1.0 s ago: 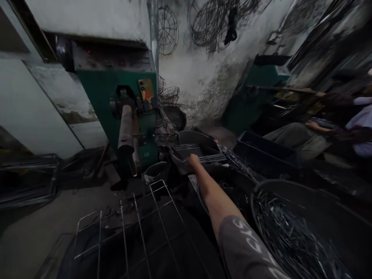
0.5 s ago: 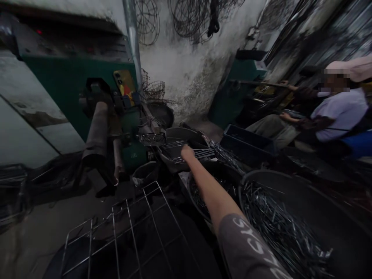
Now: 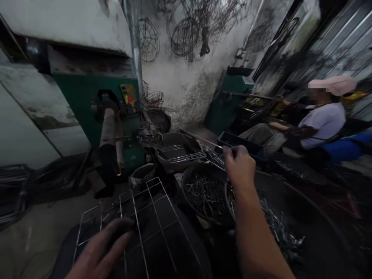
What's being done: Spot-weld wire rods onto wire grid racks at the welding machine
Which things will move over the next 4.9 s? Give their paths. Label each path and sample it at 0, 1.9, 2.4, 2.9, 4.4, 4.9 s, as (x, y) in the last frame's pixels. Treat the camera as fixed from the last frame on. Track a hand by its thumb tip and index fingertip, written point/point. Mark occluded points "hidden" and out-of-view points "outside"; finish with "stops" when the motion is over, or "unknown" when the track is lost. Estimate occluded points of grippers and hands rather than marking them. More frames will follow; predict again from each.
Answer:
wire grid rack: (133, 232) (157, 234) (155, 233) (150, 235) hidden (129, 254)
left hand: (137, 234)/(139, 220) outside outside outside unknown

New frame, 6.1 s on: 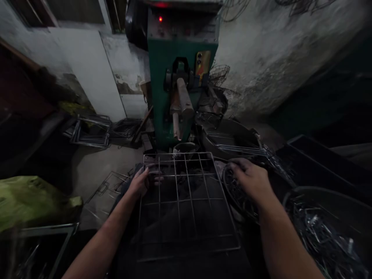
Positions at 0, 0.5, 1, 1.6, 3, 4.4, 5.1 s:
wire grid rack: (185, 201) (173, 200) (175, 201) (173, 201) (173, 191) (177, 183) (177, 185)
small U-shaped wire bracket: (230, 167) (181, 168) (177, 165) (175, 163) (176, 163) (173, 150) (173, 151)
left hand: (151, 169)/(153, 165) (145, 170)/(150, 166) (145, 171)/(149, 167) (143, 174)/(147, 168) (136, 180)/(140, 174) (144, 161)/(148, 156) (144, 162)/(147, 157)
right hand: (232, 165)/(228, 162) (192, 164)/(190, 162) (188, 159)/(187, 159) (186, 163)/(187, 164) (188, 162)/(186, 163) (183, 147)/(182, 150) (183, 149)/(182, 151)

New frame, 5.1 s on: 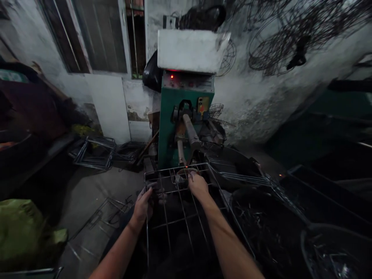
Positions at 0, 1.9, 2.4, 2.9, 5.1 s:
wire grid rack: (186, 215) hidden (185, 216) (184, 227) hidden
small U-shaped wire bracket: (181, 177) hidden hidden (188, 187) hidden

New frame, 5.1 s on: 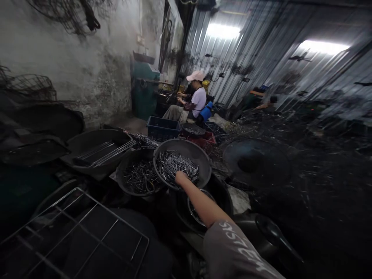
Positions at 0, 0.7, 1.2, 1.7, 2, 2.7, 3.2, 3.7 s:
wire grid rack: hidden outside outside outside outside outside (26, 278) (30, 273)
small bent wire clip: hidden hidden (54, 208) outside outside outside outside (1, 219)

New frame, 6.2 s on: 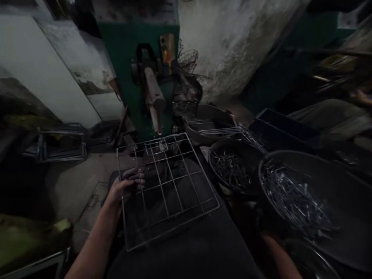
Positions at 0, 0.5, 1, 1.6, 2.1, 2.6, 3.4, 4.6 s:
wire grid rack: (164, 184) (164, 186) (163, 187) (165, 185) (167, 179) (168, 172) (167, 165) (161, 159)
small U-shaped wire bracket: (156, 147) (155, 149) (154, 151) (156, 149) (157, 143) (159, 137) (157, 134) (149, 127)
small bent wire clip: (163, 147) (159, 151) (157, 152) (157, 151) hidden hidden hidden hidden
long hairpin wire handle: hidden hidden (169, 180) (169, 177) (169, 173) (170, 168) (170, 162) (169, 157)
left hand: (134, 182)/(136, 170) (133, 183)/(137, 171) (132, 183)/(137, 171) (134, 181)/(138, 170) (134, 177)/(137, 166) (136, 168)/(139, 158) (137, 164)/(140, 153) (134, 159)/(136, 148)

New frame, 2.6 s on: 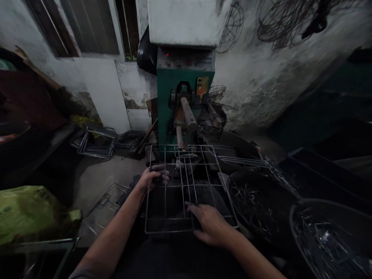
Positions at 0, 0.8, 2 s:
wire grid rack: (187, 186) (188, 180) (183, 173)
small U-shaped wire bracket: (185, 153) (183, 149) (178, 143)
long hairpin wire handle: (189, 183) (190, 178) (190, 173)
left hand: (161, 175)/(164, 167) (161, 171)/(164, 163) (160, 167)/(163, 157)
right hand: (198, 232)/(187, 208) (199, 224)/(188, 202) (210, 206)/(207, 197)

